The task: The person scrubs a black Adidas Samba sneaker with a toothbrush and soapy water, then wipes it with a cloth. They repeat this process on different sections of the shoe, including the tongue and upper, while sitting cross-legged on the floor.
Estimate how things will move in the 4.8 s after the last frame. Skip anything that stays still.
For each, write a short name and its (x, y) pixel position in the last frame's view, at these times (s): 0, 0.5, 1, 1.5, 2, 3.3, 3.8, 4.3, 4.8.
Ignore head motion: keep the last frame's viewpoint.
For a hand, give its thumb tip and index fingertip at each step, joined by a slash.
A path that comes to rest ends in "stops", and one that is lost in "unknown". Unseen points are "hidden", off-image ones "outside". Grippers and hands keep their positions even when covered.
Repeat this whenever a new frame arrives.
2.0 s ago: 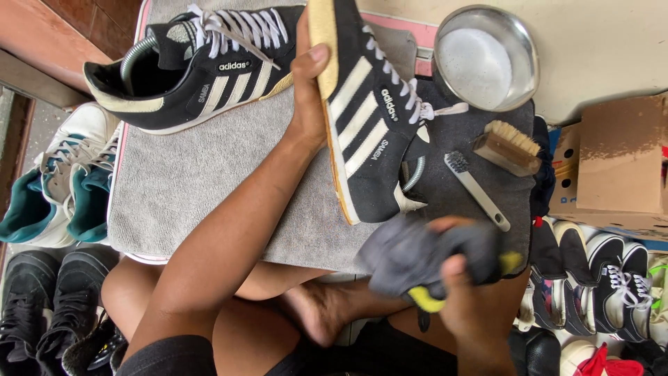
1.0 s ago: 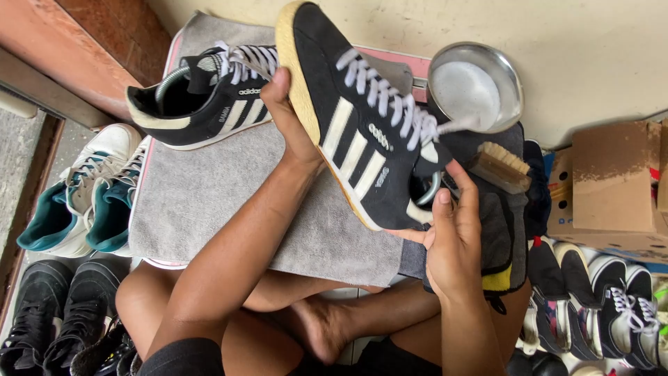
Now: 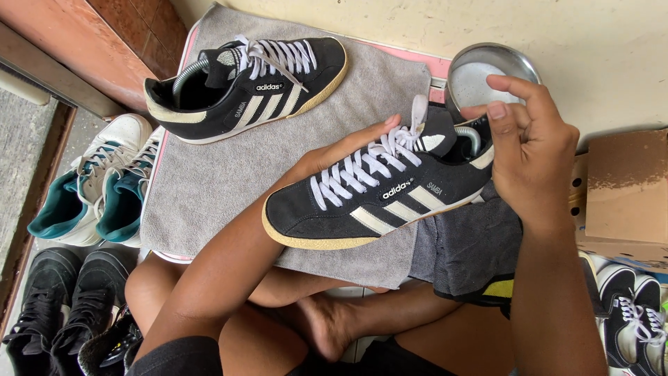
black Adidas Samba sneaker: (381, 188) (380, 197) (373, 186) (368, 186) (362, 188) (360, 209) stops
gray-white toothbrush: (485, 197) (485, 197) (482, 198) (527, 171) (524, 99) (496, 137) (483, 155) (505, 138) (492, 167)
left hand: (374, 197)/(388, 124) (403, 118)/(433, 132) (374, 104)/(405, 98) (381, 100)/(406, 90) (364, 128)/(369, 133) (382, 155)/(417, 142) (378, 165)/(388, 161) stops
right hand: (494, 104)/(493, 84) (474, 136)/(480, 125) (473, 203)/(479, 191) (522, 168)/(537, 171) (521, 113)/(524, 95) (445, 152)/(470, 141) (434, 171)/(457, 159) (446, 155)/(473, 149) (448, 175)/(470, 173)

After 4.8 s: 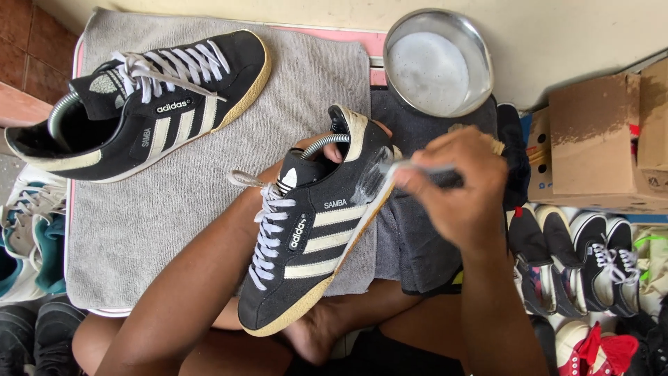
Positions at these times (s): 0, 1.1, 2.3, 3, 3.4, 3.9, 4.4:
gray-white toothbrush: (430, 171) (393, 188) (444, 172) (383, 207) (431, 201) (431, 199) (435, 184)
left hand: (326, 170)/(336, 164) (335, 175)/(348, 170) (328, 173)/(340, 169) (327, 186)/(342, 172) (331, 170)/(345, 169) (347, 173)/(354, 159) (354, 165)/(358, 157)
right hand: (391, 178)/(415, 171) (342, 190)/(377, 189) (390, 172)/(409, 176) (343, 205)/(372, 199) (388, 190)/(410, 194) (399, 182)/(413, 183) (405, 173)/(419, 178)

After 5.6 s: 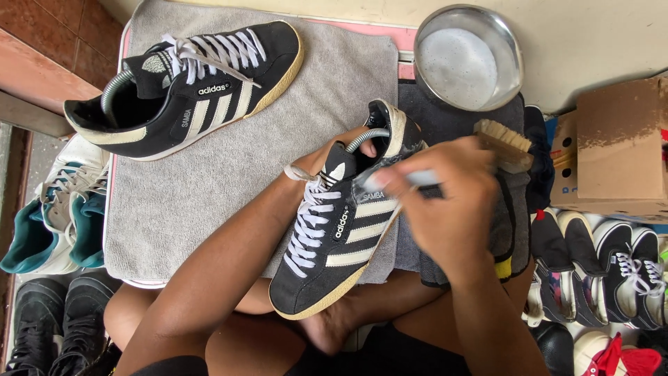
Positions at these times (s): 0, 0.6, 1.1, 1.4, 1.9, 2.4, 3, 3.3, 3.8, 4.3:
black Adidas Samba sneaker: (344, 214) (347, 214) (345, 211) (342, 216) (345, 215) (341, 208) (335, 213) (331, 211) (335, 215) (340, 210)
dark gray and yellow cloth: (496, 245) (496, 245) (496, 245) (496, 245) (468, 238) (539, 255) (433, 151) (387, 193) (415, 179) (430, 225)
gray-white toothbrush: (415, 180) (474, 168) (479, 179) (497, 175) (487, 182) stops
left hand: (360, 168)/(371, 157) (370, 161)/(374, 155) (378, 160)/(382, 149) (371, 158)/(370, 148) (344, 152)/(354, 145) (350, 152)/(357, 150) (358, 161)/(361, 144) (348, 165)/(354, 141) (328, 167)/(323, 138) (339, 147)/(349, 127)
right hand: (377, 175)/(404, 178) (424, 156)/(444, 165) (422, 167)/(440, 172) (451, 162)/(462, 167) (418, 255)/(461, 210) (605, 275)/(563, 226) (412, 163)/(421, 137) (384, 210)/(375, 186) (408, 185)/(444, 181) (398, 223)/(416, 214)

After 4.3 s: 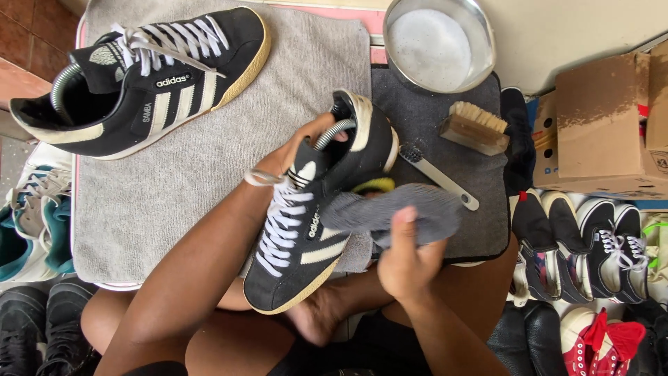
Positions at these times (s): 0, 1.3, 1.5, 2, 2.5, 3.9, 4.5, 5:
black Adidas Samba sneaker: (318, 204) (312, 207) (322, 207) (324, 195) (321, 192) (323, 198) (322, 194) (332, 192)
dark gray and yellow cloth: (391, 212) (374, 247) (475, 172) (465, 230) (483, 217) stops
left hand: (313, 139)/(322, 119) (321, 149)/(334, 145) (314, 157)/(341, 134) (337, 115)/(358, 97) (334, 107)/(342, 69) (346, 213)/(337, 159) (356, 163)/(332, 164) (347, 156)/(315, 156)
right hand: (368, 212)/(386, 202) (378, 252)/(387, 219) (465, 193)/(473, 165) (478, 213)/(475, 201) (376, 181)/(379, 146) (362, 162)/(370, 152) (353, 154)/(364, 117) (358, 172)/(368, 126)

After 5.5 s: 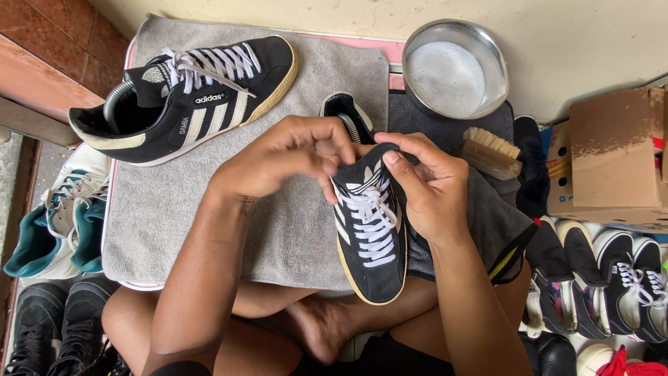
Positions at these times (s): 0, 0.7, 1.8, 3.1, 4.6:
black Adidas Samba sneaker: (365, 204) (366, 201) (361, 193) (353, 176) (338, 174)
gray-white toothbrush: hidden (440, 187) (452, 188) (454, 91) (375, 135)
left hand: (339, 173)/(361, 167) (359, 190)/(385, 152) (341, 160)/(362, 141) (324, 163)/(349, 155) (326, 181)/(344, 156)
right hand: (383, 154)/(381, 136) (445, 177)/(445, 157) (427, 203)/(436, 172) (468, 85)/(457, 84) (335, 164)/(369, 141)

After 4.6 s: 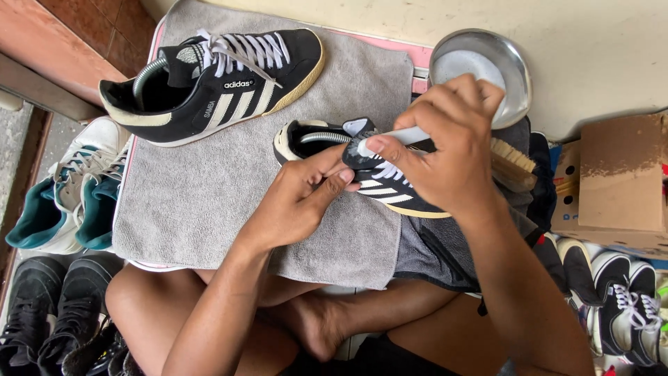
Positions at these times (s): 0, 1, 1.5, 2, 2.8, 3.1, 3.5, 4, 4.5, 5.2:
gray-white toothbrush: (405, 137) (407, 137) (403, 149) (392, 169) (419, 144) (423, 139) (405, 157) (405, 159) (398, 166) (397, 165)
left hand: (353, 178)/(372, 155) (373, 176)/(377, 156) (375, 177)/(373, 166) (375, 179)/(375, 151) (375, 181)/(373, 170) (375, 177)/(377, 169) (372, 181)/(372, 167) (374, 173)/(366, 181) (373, 179)/(377, 164) (374, 177)/(378, 168)
right hand: (364, 162)/(397, 142) (359, 150)/(404, 139) (364, 151)/(403, 146) (358, 173)/(396, 156) (363, 160)/(400, 151) (370, 152)/(408, 144) (362, 168)/(400, 157) stops

